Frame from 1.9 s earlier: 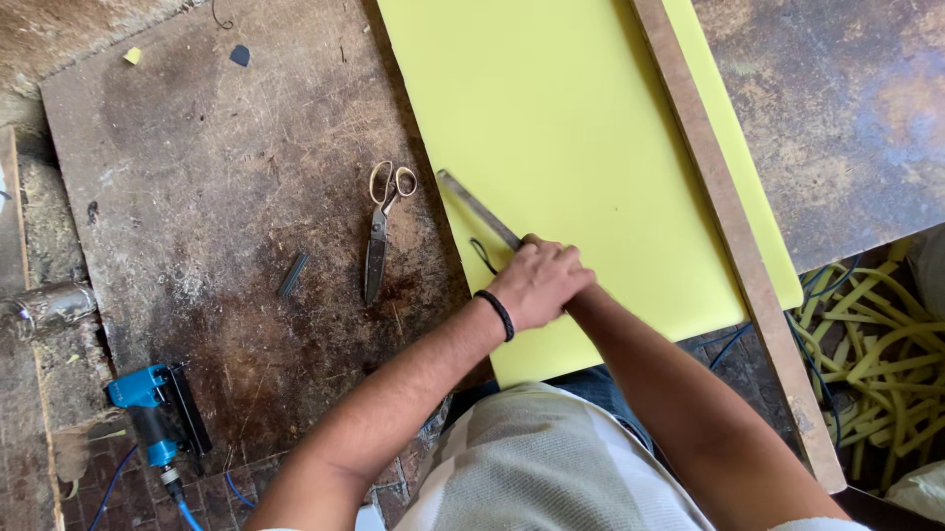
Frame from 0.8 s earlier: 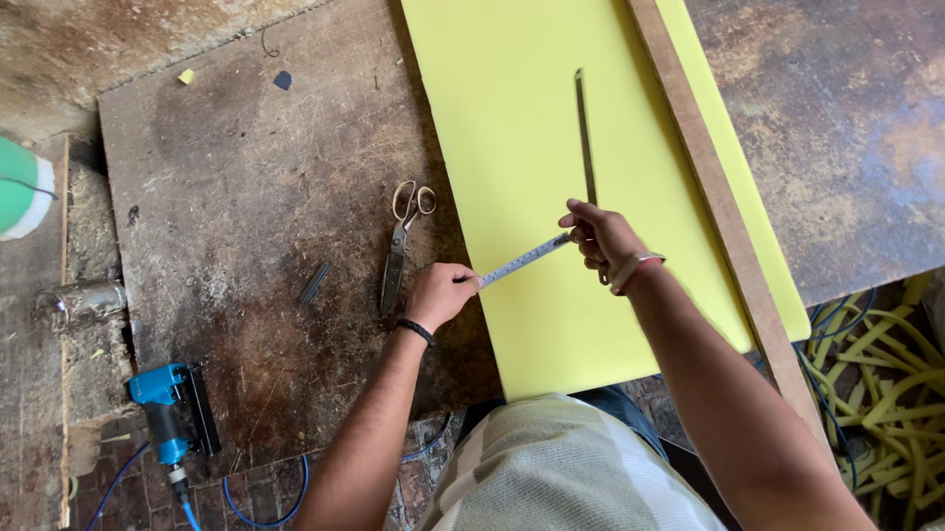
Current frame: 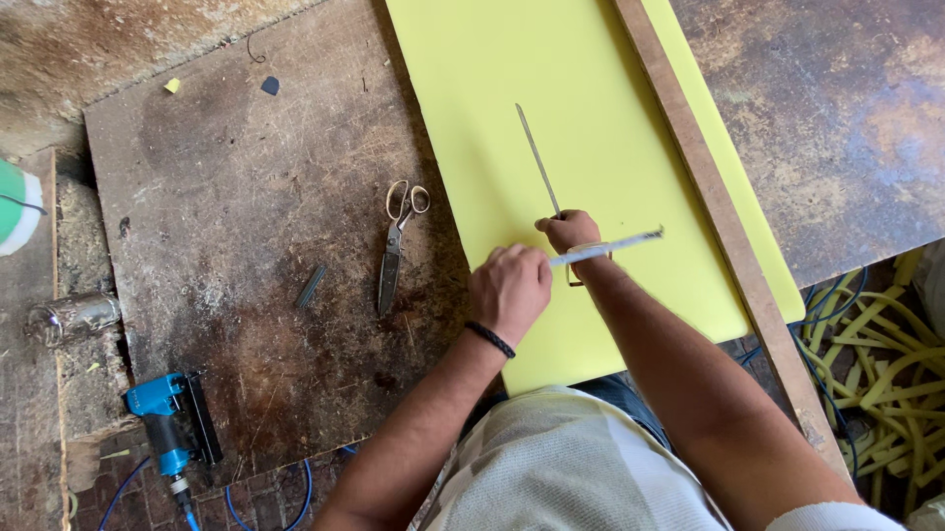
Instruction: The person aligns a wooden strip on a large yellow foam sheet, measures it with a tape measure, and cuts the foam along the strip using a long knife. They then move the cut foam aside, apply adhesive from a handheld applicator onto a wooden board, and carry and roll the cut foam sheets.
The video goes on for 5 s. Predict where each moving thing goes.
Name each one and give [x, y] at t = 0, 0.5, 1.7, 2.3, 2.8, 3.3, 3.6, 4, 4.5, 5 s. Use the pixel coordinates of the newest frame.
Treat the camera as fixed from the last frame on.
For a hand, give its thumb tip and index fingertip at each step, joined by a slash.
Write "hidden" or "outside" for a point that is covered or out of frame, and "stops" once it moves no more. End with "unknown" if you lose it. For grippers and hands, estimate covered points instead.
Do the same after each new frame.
blue tape measure: [537, 267] [538, 264] [538, 258] [557, 280] [538, 250] [471, 260] [484, 264] [452, 263] [447, 268] [453, 271]
long steel cutting blade: [540, 167] [532, 164] [488, 191] [519, 159] [512, 160] [577, 141] [571, 166] [641, 162] [642, 168] [647, 166]
left hand: [544, 261]/[538, 269] [547, 256]/[541, 264] [546, 249]/[536, 260] [566, 272]/[562, 277] [545, 245]/[542, 253] [482, 258]/[485, 259] [491, 265]/[494, 264] [461, 266]/[463, 263] [453, 270]/[456, 271] [459, 274]/[462, 273]
right hand: [536, 222]/[546, 229] [533, 221]/[545, 226] [517, 243]/[529, 239] [514, 209]/[523, 220] [512, 212]/[524, 217] [567, 204]/[562, 216] [575, 237]/[576, 233] [644, 223]/[654, 223] [670, 213]/[689, 213] [668, 210]/[686, 196]

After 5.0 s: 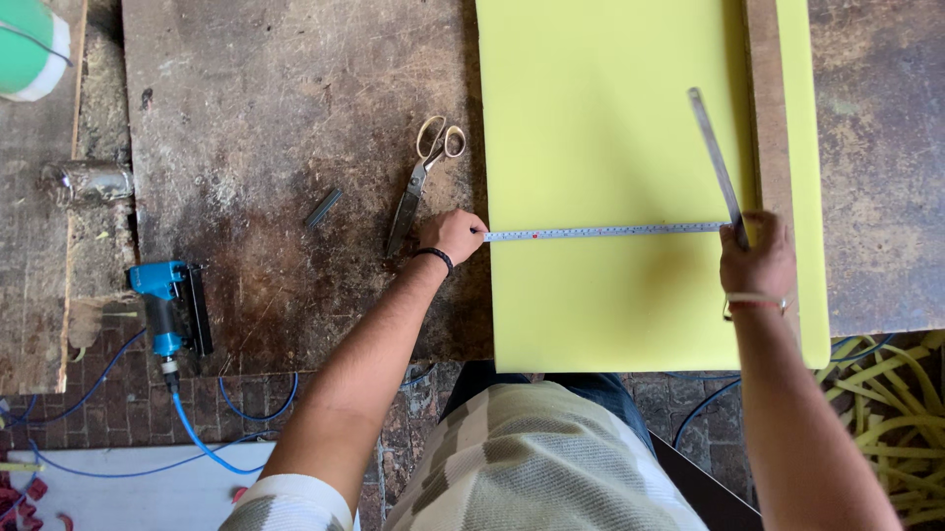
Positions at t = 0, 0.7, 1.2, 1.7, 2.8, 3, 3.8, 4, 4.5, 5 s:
blue tape measure: [475, 232] [477, 238] [478, 240] [477, 242] [455, 32] stops
long steel cutting blade: [718, 170] [754, 293] [754, 288] [753, 304] [741, 81] [739, 74] [738, 39] stops
left hand: [482, 237]/[485, 236] [484, 240]/[487, 237] [482, 245]/[487, 242] [481, 247]/[485, 244] [457, 40]/[462, 42] [463, 42]/[465, 42] [464, 42]/[465, 42] [460, 47]/[462, 47] stops
right hand: [725, 224]/[750, 214] [754, 358]/[765, 343] [762, 353]/[771, 338] [765, 359]/[771, 344] [724, 155]/[741, 139] [725, 148]/[741, 137] [739, 101]/[751, 86] [736, 95]/[746, 79] [748, 94]/[754, 80] [747, 101]/[752, 88]

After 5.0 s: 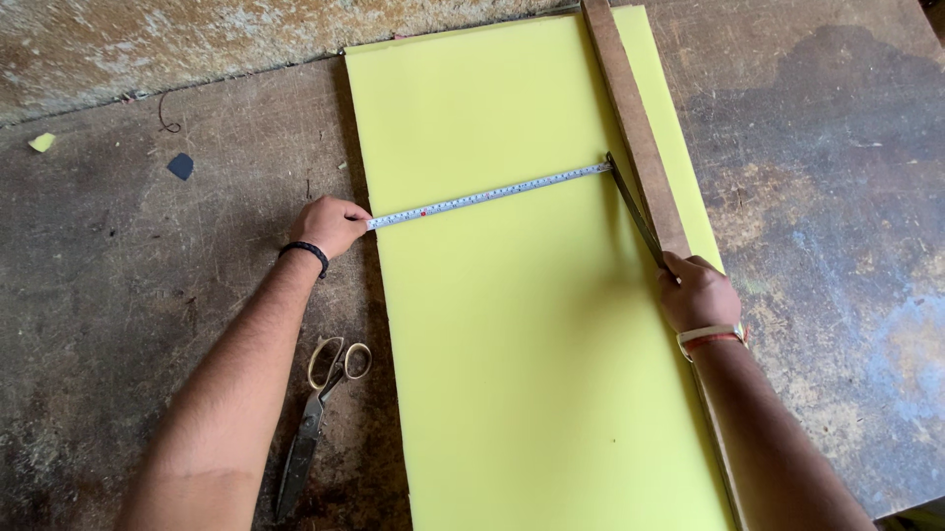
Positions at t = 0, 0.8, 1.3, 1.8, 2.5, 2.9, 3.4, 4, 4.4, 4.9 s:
blue tape measure: [357, 221] [261, 285] stops
long steel cutting blade: [641, 217] [707, 420] [674, 427] [646, 417] [620, 431] [650, 464] [670, 501] [650, 381] [645, 385] [631, 381]
long wooden strip: [664, 221] [670, 272] [661, 305] [633, 306] [619, 311] [640, 333] [638, 369] [628, 314] [623, 310] [609, 297]
left hand: [366, 227]/[369, 225] [523, 329]/[516, 298] [618, 401]/[605, 347] [610, 346]/[585, 298] [619, 310]/[591, 249] [611, 313]/[586, 256] [610, 314]/[588, 259] [616, 315]/[588, 256] [616, 318]/[586, 257] [590, 290]/[569, 210]
right hand: [662, 275]/[664, 260] [702, 476]/[742, 455] [676, 492]/[711, 471] [639, 481]/[675, 457] [618, 522]/[656, 492] outside outside [647, 480]/[652, 469] [641, 476]/[645, 466] [634, 478]/[636, 455]

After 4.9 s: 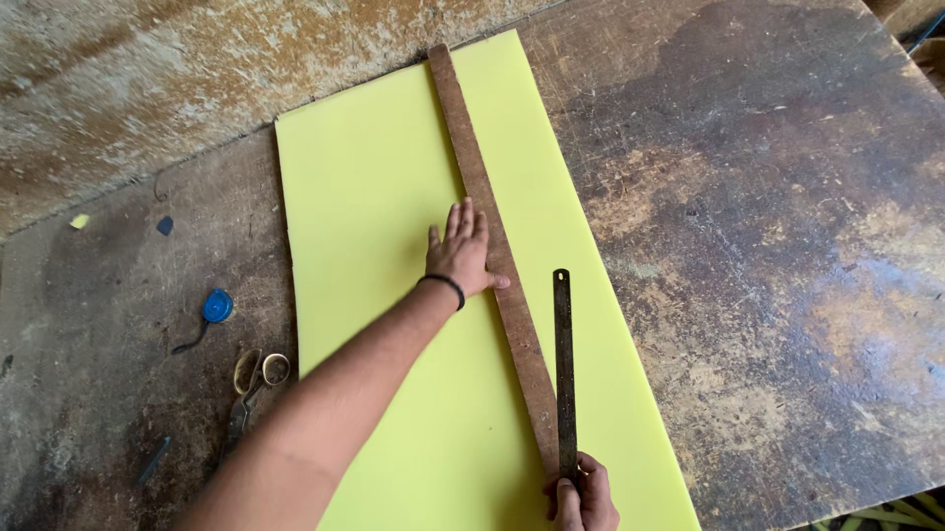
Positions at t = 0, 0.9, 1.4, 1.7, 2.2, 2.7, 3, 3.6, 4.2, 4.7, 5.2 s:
long steel cutting blade: [565, 376] [463, 90] [470, 109] [472, 117] [502, 215] [557, 401] [555, 411] outside outside outside outside
long wooden strip: [506, 288] [488, 226] [485, 217] [485, 221] [496, 245] [515, 313] [524, 350] [547, 429] [550, 447] [549, 439] [555, 450]
narrow yellow foam offcut: hidden hidden hidden hidden hidden hidden hidden [620, 424] [620, 424] [620, 424] [740, 480]
left hand: [504, 285]/[476, 212] [509, 297]/[485, 219] [511, 298]/[493, 248] [511, 298]/[490, 219] [506, 288]/[490, 213] [505, 282]/[492, 224] [540, 432]/[526, 339] [537, 432]/[524, 358] [534, 431]/[521, 356] [535, 426]/[522, 350] [547, 428]/[532, 341]
right hand: [568, 478]/[572, 454] [484, 145]/[483, 122] [484, 148]/[476, 126] [484, 148]/[480, 135] [512, 244]/[506, 220] [571, 447]/[563, 413] [570, 454]/[561, 422] outside outside outside outside

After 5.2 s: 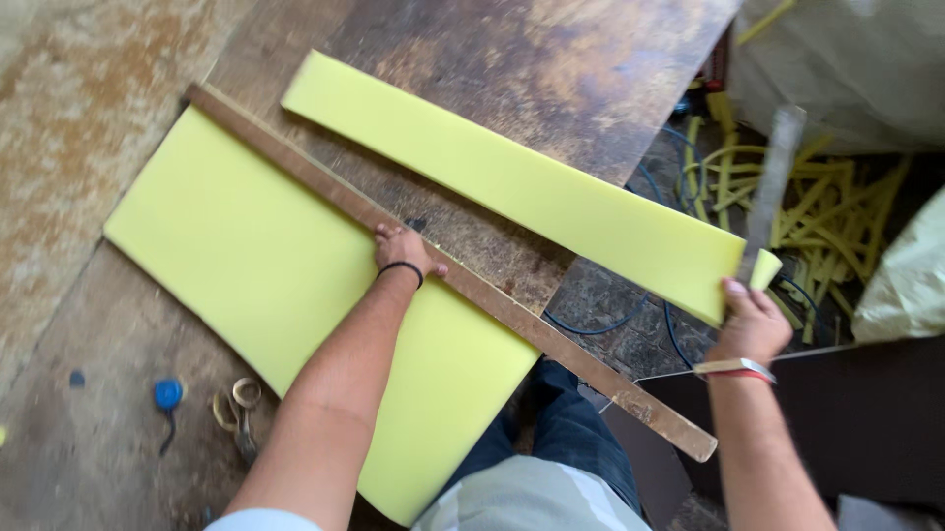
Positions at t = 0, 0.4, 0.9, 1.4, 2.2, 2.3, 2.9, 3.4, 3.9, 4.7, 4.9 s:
long steel cutting blade: [769, 199] outside outside outside hidden outside [744, 518] [547, 375] [493, 312] [367, 451] outside
long wooden strip: [446, 270] [433, 271] [513, 332] [513, 332] [513, 332] [513, 332] [513, 332] [513, 332] [436, 243] [238, 419] [243, 507]
large yellow foam sheet: [317, 302] [317, 302] [317, 302] [317, 302] [317, 302] [317, 302] [317, 302] [349, 258] [341, 261] [358, 159] [358, 159]
narrow yellow foam offcut: [517, 180] [731, 369] outside outside outside outside hidden hidden hidden hidden hidden
left hand: [445, 272]/[397, 228] [473, 307]/[457, 268] [609, 498]/[633, 485] outside outside outside [573, 497]/[574, 476] [445, 482]/[447, 468] [428, 476]/[426, 463] outside/[411, 518] outside
right hand: [729, 282]/[737, 279] outside outside outside outside outside [726, 504]/[716, 491] [593, 379]/[590, 377] [552, 316]/[562, 301] [467, 398]/[469, 403] [389, 468]/[404, 476]

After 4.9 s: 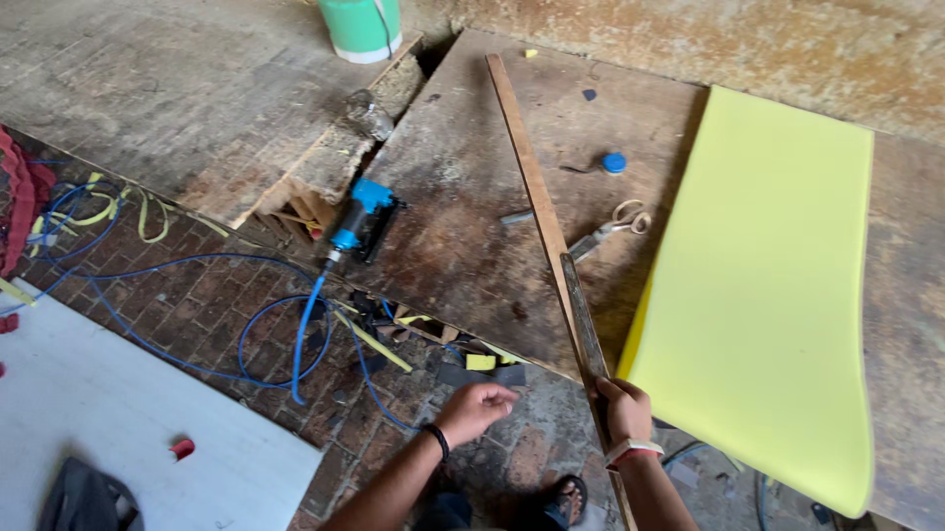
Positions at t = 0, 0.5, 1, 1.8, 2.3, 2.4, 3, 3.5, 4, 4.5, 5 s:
long steel cutting blade: [585, 324] [415, 280] [456, 252] [434, 226] [434, 226] [434, 226] [469, 252] [462, 240] [426, 238] [426, 162] [426, 162]
long wooden strip: [561, 265] [429, 244] [351, 185] [361, 189] [375, 176] [366, 180] [330, 183] [293, 191] [310, 181] stops
large yellow foam sheet: [760, 288] [760, 288] [760, 288] [760, 288] [760, 288] [760, 288] [760, 288] [760, 288] [760, 288] [760, 288] [775, 339]
left hand: [509, 409]/[513, 400] [417, 406]/[415, 411] [275, 315]/[265, 303] [306, 290]/[289, 277] [324, 291]/[309, 285] [321, 286]/[310, 279] [275, 291]/[267, 282] [268, 264]/[258, 256] [273, 266]/[261, 253] [311, 283]/[313, 271] [409, 277]/[416, 269]
right hand: [602, 379]/[593, 393] [428, 326]/[424, 330] [468, 300]/[465, 302] [489, 230]/[488, 231] [426, 176]/[434, 182] [452, 227]/[465, 228] [475, 285]/[503, 277] [477, 258]/[480, 253] [428, 252]/[431, 247] [453, 228]/[452, 228] [667, 455]/[670, 477]

